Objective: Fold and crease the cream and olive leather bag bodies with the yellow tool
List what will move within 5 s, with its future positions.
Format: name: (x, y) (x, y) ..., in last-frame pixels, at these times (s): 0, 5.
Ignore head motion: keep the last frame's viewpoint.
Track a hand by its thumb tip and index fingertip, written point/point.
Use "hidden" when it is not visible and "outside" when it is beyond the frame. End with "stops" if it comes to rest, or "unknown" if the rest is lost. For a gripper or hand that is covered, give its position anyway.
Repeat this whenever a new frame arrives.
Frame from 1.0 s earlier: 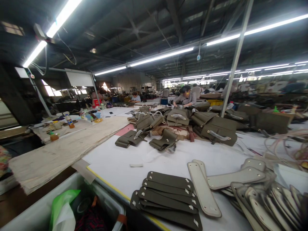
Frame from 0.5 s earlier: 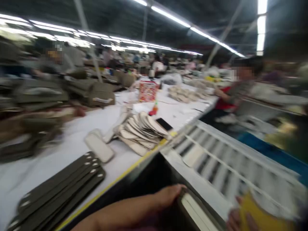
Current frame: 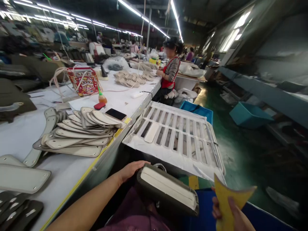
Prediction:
olive leather bag with cream bottom: (167, 192) (150, 167)
left hand: (145, 163)/(151, 163) (103, 165)/(102, 166)

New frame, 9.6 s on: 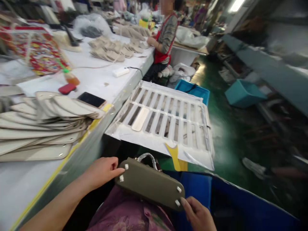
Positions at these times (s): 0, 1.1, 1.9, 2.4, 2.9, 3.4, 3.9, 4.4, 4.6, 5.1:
olive leather bag with cream bottom: (147, 176) (153, 185) (149, 179) (145, 179) (143, 179) (144, 185) (142, 186) (141, 184) (140, 186) (153, 177)
olive base panel with four studs: (150, 184) (150, 191) (149, 187) (147, 188) (146, 182) (146, 185) (145, 186) (144, 182) (143, 184) (149, 183)
left hand: (122, 170)/(115, 170) (177, 213)/(184, 192) (183, 225)/(188, 208) (117, 171)/(113, 165) (121, 171)/(125, 159) (120, 173)/(126, 162) (114, 183)/(123, 162) (120, 171)/(126, 160) (118, 172)/(125, 159) (151, 191)/(155, 164)

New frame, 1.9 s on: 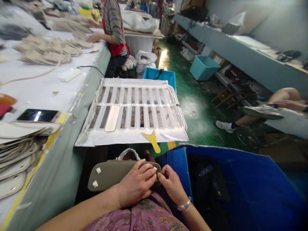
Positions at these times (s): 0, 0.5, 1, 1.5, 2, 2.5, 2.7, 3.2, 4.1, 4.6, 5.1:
olive leather bag with cream bottom: (122, 169) (113, 171) (113, 171) (114, 176) (113, 178) (112, 177) (110, 179) (126, 166) (125, 171) (118, 172) (111, 173)
olive base panel with four studs: (123, 176) (117, 177) (116, 173) (116, 176) (116, 176) (115, 174) (113, 176) (122, 173) (125, 178) (120, 177) (114, 176)
left hand: (157, 193)/(160, 179) (84, 175)/(81, 171) (89, 173)/(95, 161) (89, 175)/(95, 163) (84, 187)/(93, 164) (90, 173)/(96, 162) (86, 175)/(94, 161) (120, 178)/(121, 153) (153, 199)/(153, 164) (88, 186)/(90, 165) (86, 170)/(94, 161)
right hand: (160, 173)/(165, 177) (110, 183)/(108, 161) (97, 185)/(95, 161) (95, 180)/(97, 161) (97, 173)/(100, 161) (96, 171)/(100, 163) (98, 169)/(100, 161) (166, 165)/(158, 163) (160, 172)/(157, 163) (116, 188)/(114, 169) (99, 190)/(94, 168)

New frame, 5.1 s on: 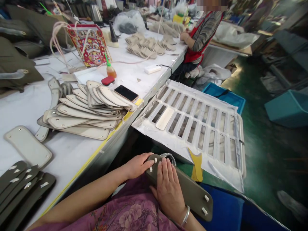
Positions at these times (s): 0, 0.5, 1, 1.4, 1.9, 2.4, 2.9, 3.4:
olive leather bag with cream bottom: (173, 180) (178, 187) (179, 183) (178, 178) (175, 180) (179, 183) (177, 195) (174, 191)
olive base panel with four studs: (177, 185) (180, 192) (182, 189) (180, 182) (178, 184) (180, 190) (177, 188) (171, 186)
left hand: (154, 161)/(157, 155) (153, 178)/(158, 156) (152, 176)/(160, 156) (152, 171)/(160, 154) (153, 166)/(158, 152) (156, 172)/(159, 155) (191, 219)/(198, 184) (190, 224)/(217, 203)
right hand: (152, 183)/(158, 163) (161, 180)/(163, 162) (156, 182)/(162, 160) (154, 174)/(158, 157) (151, 171)/(154, 153) (171, 209)/(178, 172) (190, 189)/(195, 172) (202, 202)/(191, 198)

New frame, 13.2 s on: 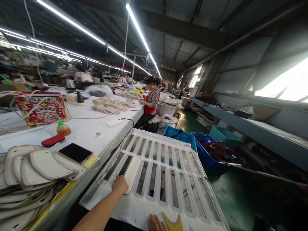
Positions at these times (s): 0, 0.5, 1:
left hand: (126, 183)/(123, 179) (131, 178)/(129, 178) (124, 175)/(125, 176)

